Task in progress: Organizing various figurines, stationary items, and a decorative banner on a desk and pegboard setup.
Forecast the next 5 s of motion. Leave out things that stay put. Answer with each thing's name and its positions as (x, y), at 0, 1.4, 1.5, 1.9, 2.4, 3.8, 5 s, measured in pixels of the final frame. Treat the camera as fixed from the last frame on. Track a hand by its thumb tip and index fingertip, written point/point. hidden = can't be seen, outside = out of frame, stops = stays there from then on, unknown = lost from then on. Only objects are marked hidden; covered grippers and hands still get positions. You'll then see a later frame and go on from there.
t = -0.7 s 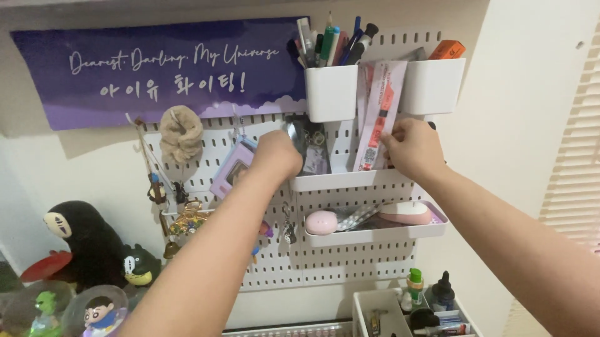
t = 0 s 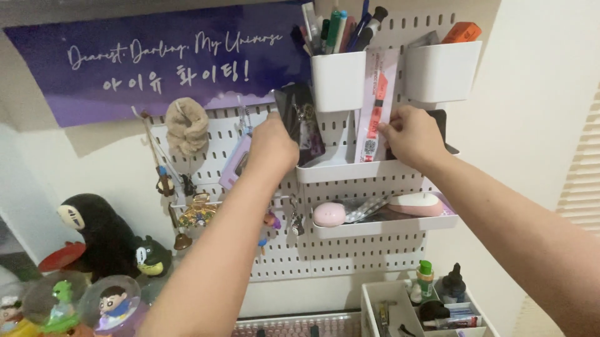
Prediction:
clear and black keychain pouch: (300, 124) (313, 134) (318, 131) (307, 130) stops
packaged orange strap: (377, 106) (382, 111) (382, 112) (382, 110) (379, 114) (398, 110) (400, 110)
left hand: (284, 142)/(278, 125) (310, 136)/(265, 100) (320, 136)/(298, 120) (381, 152)/(355, 142) (378, 152)/(374, 149) (386, 156)/(368, 146) (376, 147)/(368, 142)
right hand: (380, 126)/(385, 125) (391, 134)/(399, 136) (404, 131)/(407, 134) (433, 134)/(451, 117) (434, 134)/(454, 123) (411, 153)/(417, 156) (405, 131)/(416, 141)

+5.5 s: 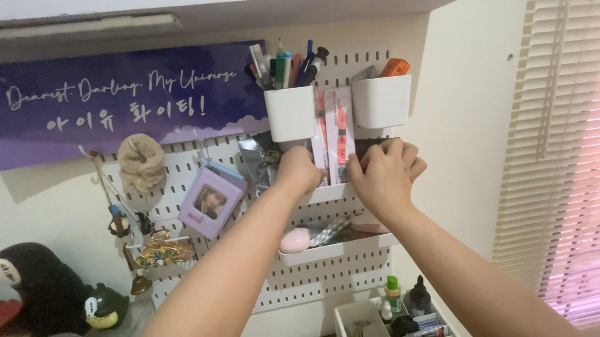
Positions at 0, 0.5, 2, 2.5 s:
clear and black keychain pouch: (261, 159) (267, 166) (269, 172) (273, 168)
left hand: (327, 174)/(318, 168) (254, 167)/(233, 158) (252, 176)/(223, 149) outside/(278, 327)
right hand: (351, 160)/(365, 169) (337, 175)/(343, 169) (314, 200)/(318, 184) outside

